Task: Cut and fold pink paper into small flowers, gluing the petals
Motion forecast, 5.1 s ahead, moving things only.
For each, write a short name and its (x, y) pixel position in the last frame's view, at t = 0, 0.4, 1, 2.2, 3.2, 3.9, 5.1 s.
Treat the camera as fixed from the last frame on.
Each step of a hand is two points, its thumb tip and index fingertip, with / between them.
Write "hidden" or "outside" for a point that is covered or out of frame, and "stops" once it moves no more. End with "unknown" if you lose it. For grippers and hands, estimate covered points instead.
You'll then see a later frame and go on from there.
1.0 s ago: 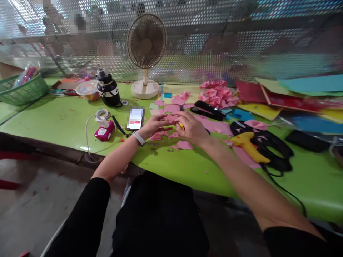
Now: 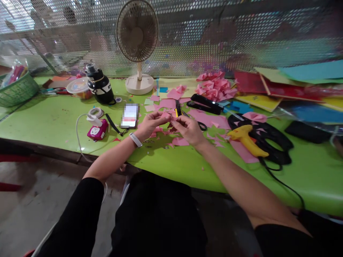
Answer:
small pink paper piece: (169, 116) (169, 117) (173, 117) (170, 118) (169, 127) (173, 122) (173, 122)
left hand: (170, 118)/(169, 116) (170, 118)/(169, 118) (170, 120)/(165, 117) (171, 124)/(170, 115) (172, 126)/(167, 128) (174, 126)/(173, 124) (174, 125)/(174, 124)
right hand: (170, 122)/(171, 126) (170, 122)/(171, 126) (172, 122)/(174, 125) (170, 124)/(174, 127) (174, 130)/(171, 129) (173, 123)/(176, 124) (174, 122)/(176, 124)

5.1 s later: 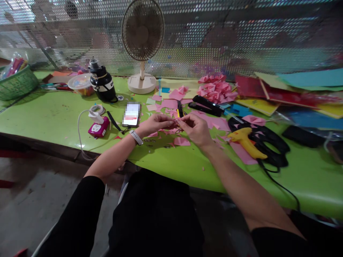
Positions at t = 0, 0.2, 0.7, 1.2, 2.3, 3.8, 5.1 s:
small pink paper piece: (176, 121) (177, 121) (176, 127) (176, 128) (169, 113) (170, 116) (171, 116)
black-handled scissors: hidden hidden hidden hidden (195, 122) (181, 122) (182, 121)
left hand: (176, 124)/(177, 123) (176, 125)/(176, 123) (176, 130)/(176, 130) (177, 133)/(176, 133) (168, 117)/(167, 117) (169, 114)/(170, 116) (169, 115)/(170, 117)
right hand: (176, 122)/(178, 123) (176, 122)/(178, 123) (175, 124)/(183, 131) (175, 125)/(181, 131) (194, 128)/(203, 131) (179, 129)/(182, 130) (179, 128)/(182, 129)

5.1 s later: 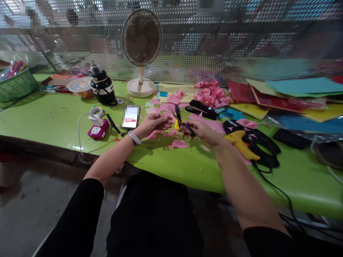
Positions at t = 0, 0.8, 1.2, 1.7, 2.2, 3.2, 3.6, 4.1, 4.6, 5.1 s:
small pink paper piece: (169, 119) (169, 119) (168, 118) (169, 118) (167, 118) (167, 118) (167, 118) (164, 113) (167, 116) (168, 116)
black-handled scissors: (181, 124) (181, 124) (181, 124) (182, 124) (182, 125) (183, 125) (184, 124) (198, 117) (199, 124) (200, 127)
left hand: (168, 118)/(169, 120) (169, 118)/(169, 120) (167, 117)/(168, 119) (167, 118)/(168, 119) (166, 117)/(166, 118) (166, 117)/(165, 118) (165, 118)/(164, 118) (160, 112)/(162, 114) (163, 117)/(165, 114) (163, 117)/(166, 114)
right hand: (178, 130)/(181, 132) (177, 131)/(181, 132) (178, 130)/(182, 131) (178, 130)/(182, 132) (177, 130)/(182, 133) (177, 130)/(182, 133) (178, 129)/(184, 132) (197, 123)/(203, 125) (197, 128)/(204, 129) (199, 129)/(205, 131)

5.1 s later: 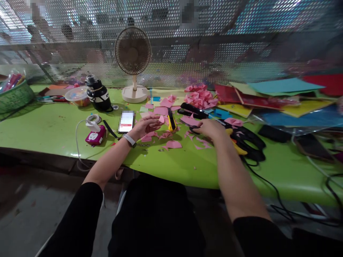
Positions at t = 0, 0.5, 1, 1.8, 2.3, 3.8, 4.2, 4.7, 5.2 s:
small pink paper piece: (161, 119) (163, 122) (163, 120) (164, 129) (164, 130) (166, 124) stops
pink paper petal cutout: (173, 144) (173, 144) (173, 144) (172, 131) (171, 133) (168, 128) stops
left hand: (157, 121)/(159, 117) (160, 125)/(160, 123) (161, 123)/(160, 122) (165, 130)/(163, 127) (164, 131)/(167, 130) (166, 124)/(166, 119) (165, 127)/(164, 125) (165, 127)/(162, 128) (166, 128)/(161, 126)
right hand: (191, 130)/(198, 132) (187, 125)/(191, 126) (173, 144)/(176, 140) (170, 129)/(177, 129) (169, 129)/(171, 129) (165, 128)/(166, 121) (168, 130)/(166, 123) stops

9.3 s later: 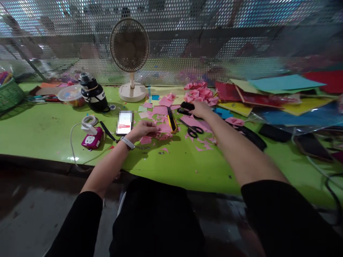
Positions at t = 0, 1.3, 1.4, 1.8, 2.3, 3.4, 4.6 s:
small pink paper piece: (160, 128) (164, 138) (164, 139) (173, 148) (171, 146) hidden hidden
pink paper petal cutout: (165, 128) (168, 138) (167, 140) (176, 149) (175, 147) hidden hidden
black stapler: hidden (187, 147) (188, 149) (193, 151) hidden (187, 149) (186, 148)
left hand: (161, 130)/(159, 130) (165, 141)/(161, 141) (165, 142)/(161, 142) (171, 147)/(169, 147) (173, 148)/(169, 144) stops

